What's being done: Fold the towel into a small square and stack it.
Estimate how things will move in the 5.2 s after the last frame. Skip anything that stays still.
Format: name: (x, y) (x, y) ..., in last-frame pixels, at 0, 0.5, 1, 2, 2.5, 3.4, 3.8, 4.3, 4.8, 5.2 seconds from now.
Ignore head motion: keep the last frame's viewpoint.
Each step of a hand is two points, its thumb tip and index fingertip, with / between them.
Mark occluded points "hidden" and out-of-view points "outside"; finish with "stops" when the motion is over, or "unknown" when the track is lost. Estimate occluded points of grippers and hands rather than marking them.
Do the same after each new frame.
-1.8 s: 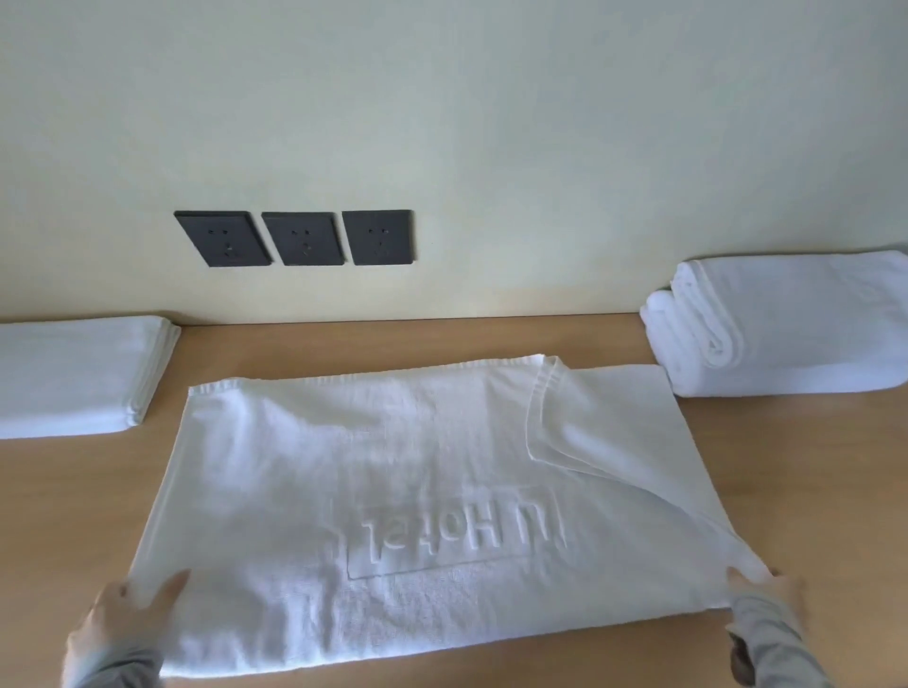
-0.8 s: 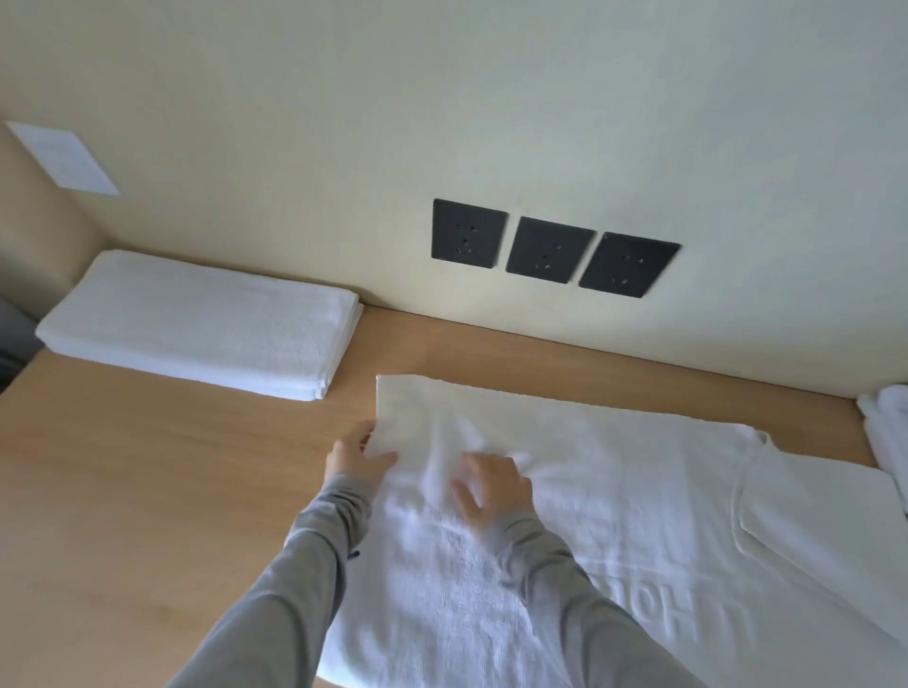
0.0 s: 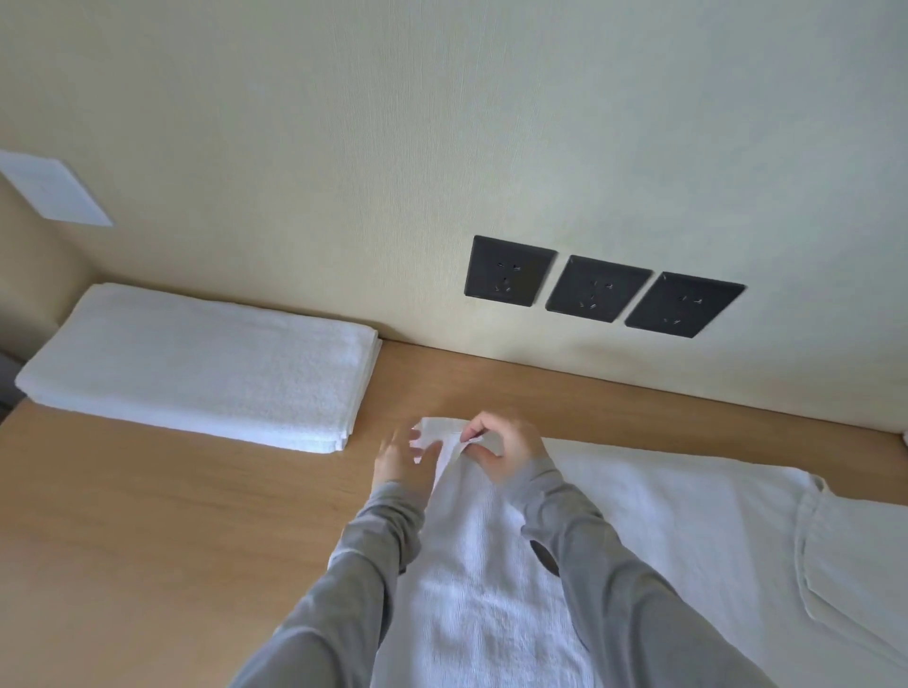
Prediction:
white towel with embossed hotel logo: (681, 589) (665, 568) (643, 557) (651, 559) (639, 553) (585, 593) (588, 613) (642, 589) hidden hidden
left hand: (436, 441)/(423, 420) (423, 436)/(421, 434) (421, 439)/(423, 438) (414, 438)/(426, 433) (413, 442)/(421, 427) (412, 501)/(410, 502) (411, 593)/(388, 603) (378, 632)/(361, 671) unknown
right hand: (469, 444)/(465, 440) (446, 419)/(442, 415) (427, 423)/(427, 418) (435, 419)/(431, 418) (428, 424)/(424, 426) (442, 425)/(435, 424) (456, 404)/(452, 404) (568, 343)/(560, 341) unknown

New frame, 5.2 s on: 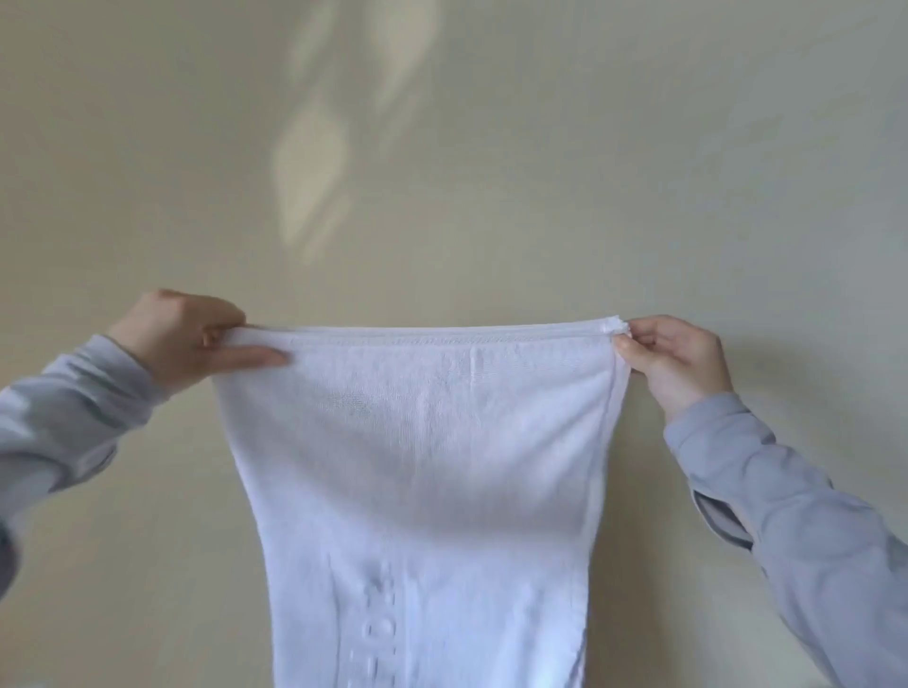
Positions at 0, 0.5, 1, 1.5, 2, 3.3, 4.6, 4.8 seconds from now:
white towel with embossed hotel logo: (433, 553) (453, 542) (596, 552) (865, 598) outside outside stops
left hand: (281, 357)/(208, 349) (313, 363)/(250, 347) (435, 384)/(433, 338) (781, 381)/(743, 389) outside outside outside outside
right hand: (610, 338)/(615, 335) (626, 327)/(627, 319) (790, 339)/(800, 328) outside (582, 544)/(577, 536) outside outside outside

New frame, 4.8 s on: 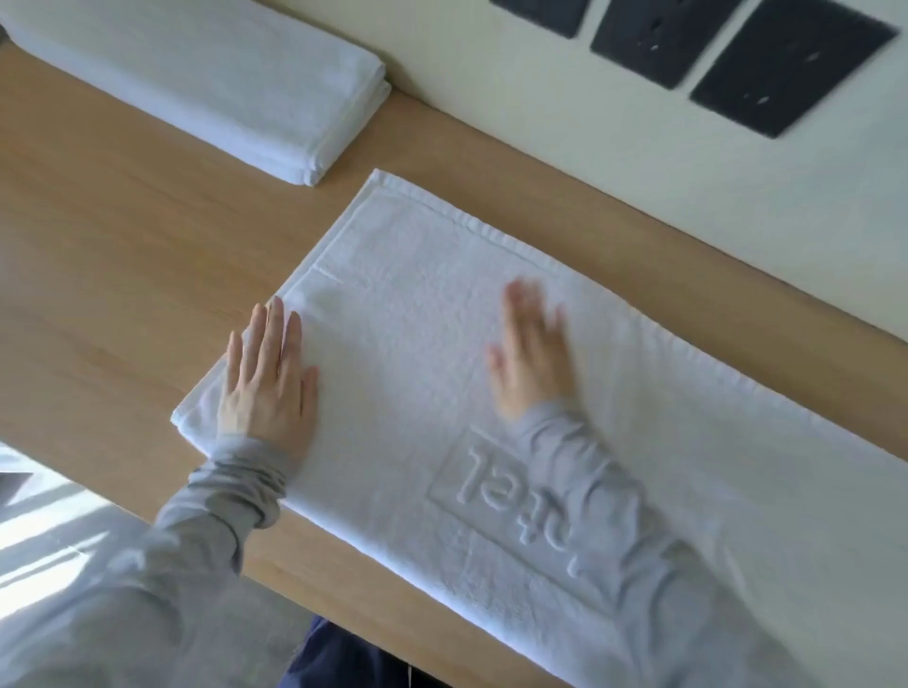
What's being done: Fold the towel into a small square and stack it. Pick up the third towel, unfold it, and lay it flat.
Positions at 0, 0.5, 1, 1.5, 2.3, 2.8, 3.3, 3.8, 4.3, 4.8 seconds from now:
white towel with embossed hotel logo: (582, 482) (582, 482) (582, 482) (582, 482) (557, 455) (653, 516) (673, 521) (681, 525) (654, 503) (640, 493)
left hand: (313, 362)/(290, 310) (422, 431)/(398, 372) (574, 449)/(543, 389) (567, 448)/(548, 384) (595, 475)/(577, 406) (788, 582)/(763, 503) (770, 571)/(751, 497) (761, 563)/(733, 497) (759, 563)/(726, 504) (756, 562)/(742, 494)
right hand: (495, 343)/(515, 295) (697, 395)/(710, 357) (620, 503)/(615, 453) (745, 492)/(779, 451) outside outside outside (895, 580)/outside (836, 645)/(851, 602) outside

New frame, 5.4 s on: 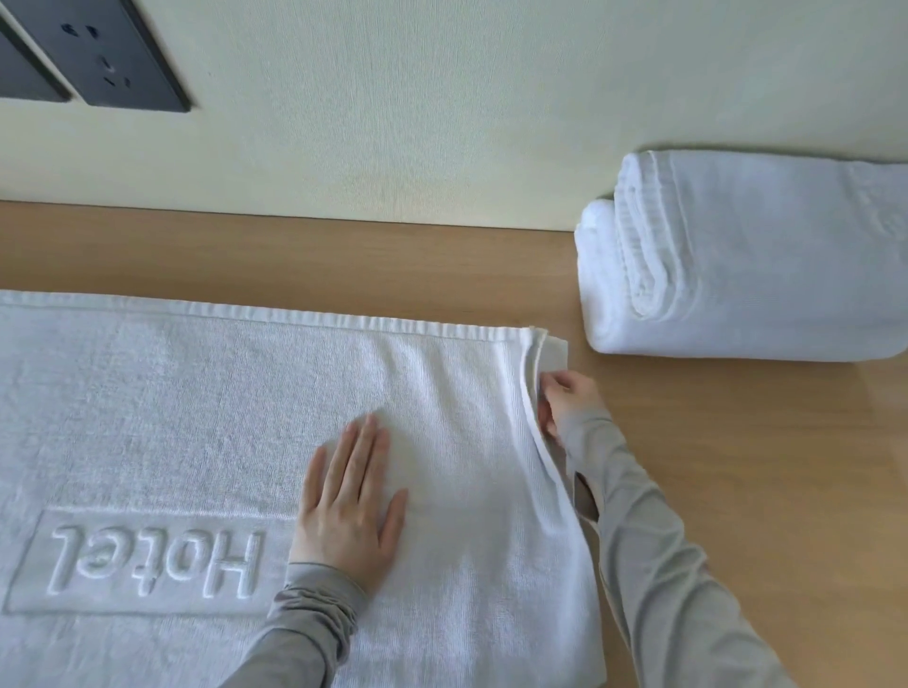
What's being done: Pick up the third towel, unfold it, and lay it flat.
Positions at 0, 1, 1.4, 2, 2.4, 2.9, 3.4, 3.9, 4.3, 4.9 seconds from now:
white towel with embossed hotel logo: (177, 482) (182, 488) (180, 484) (190, 491) (190, 491) (190, 491) (190, 491) (258, 494) (257, 509) (253, 590)
left hand: (398, 486)/(378, 429) (398, 486)/(380, 430) (399, 488)/(380, 430) (398, 485)/(378, 431) (399, 485)/(377, 429) (400, 483)/(379, 424) (398, 488)/(374, 429) (439, 652)/(425, 667) (528, 641)/(448, 686) outside
right hand: (541, 380)/(529, 386) (570, 340)/(575, 343) (508, 359)/(527, 338) (418, 455)/(408, 412) (489, 396)/(514, 350) (512, 563)/(542, 501) (534, 505)/(532, 448) (503, 352)/(516, 318) (533, 341)/(523, 309) (431, 228)/(412, 204)

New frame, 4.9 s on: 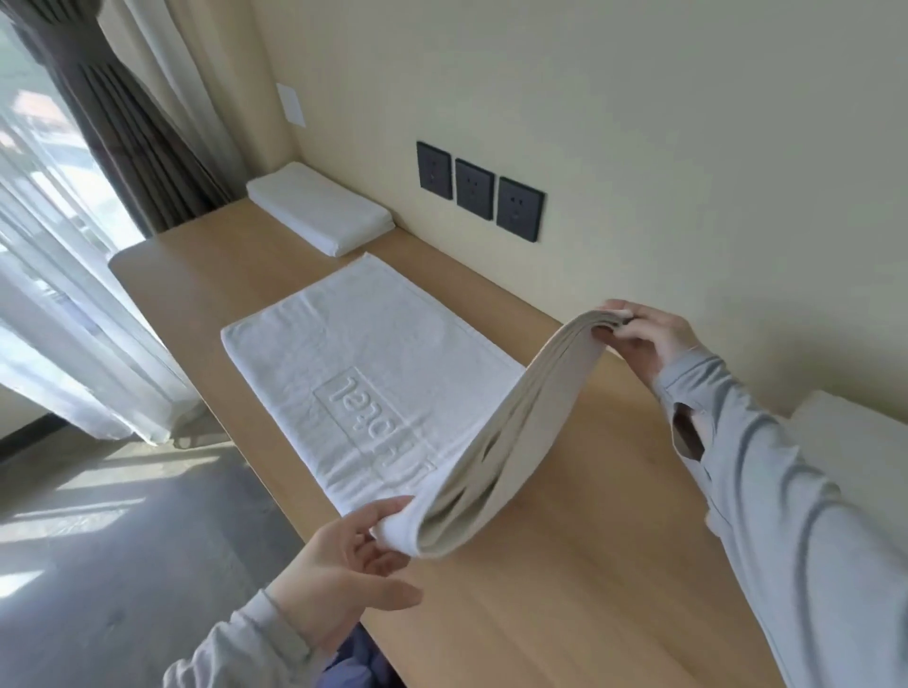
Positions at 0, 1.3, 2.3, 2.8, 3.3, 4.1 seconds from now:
white towel with embossed hotel logo: (433, 404) (355, 339) (361, 359) (361, 359) (361, 359) (349, 349)
left hand: (420, 629)/(429, 522) (258, 293)/(257, 317) (271, 308)/(277, 300) (282, 310)/(280, 310) (304, 344)/(287, 345) (267, 327)/(254, 346)
right hand: (608, 335)/(601, 313) (361, 266)/(352, 260) (299, 282)/(291, 274) (316, 290)/(322, 270) (365, 322)/(379, 305) (407, 284)/(445, 280)

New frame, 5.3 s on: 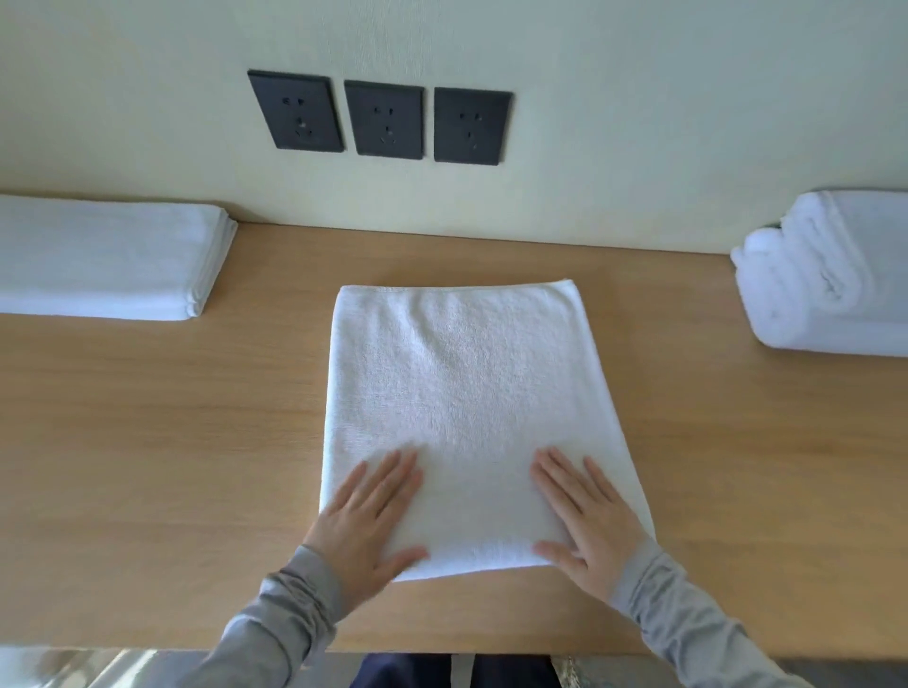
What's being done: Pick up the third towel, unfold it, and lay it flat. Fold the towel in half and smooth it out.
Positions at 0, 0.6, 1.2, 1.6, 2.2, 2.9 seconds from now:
white towel with embossed hotel logo: (471, 423) (471, 443) (459, 393) (450, 389) (455, 387) (455, 382)
left hand: (428, 543)/(412, 469) (317, 618)/(361, 530) (326, 310)/(331, 347) (316, 327)/(321, 355) (492, 344)/(472, 300) (403, 366)/(381, 326)
right hand: (529, 533)/(539, 462) (625, 570)/(595, 525) (569, 317)/(582, 313) (565, 302)/(579, 303) (556, 285)/(568, 282) (531, 357)/(541, 318)

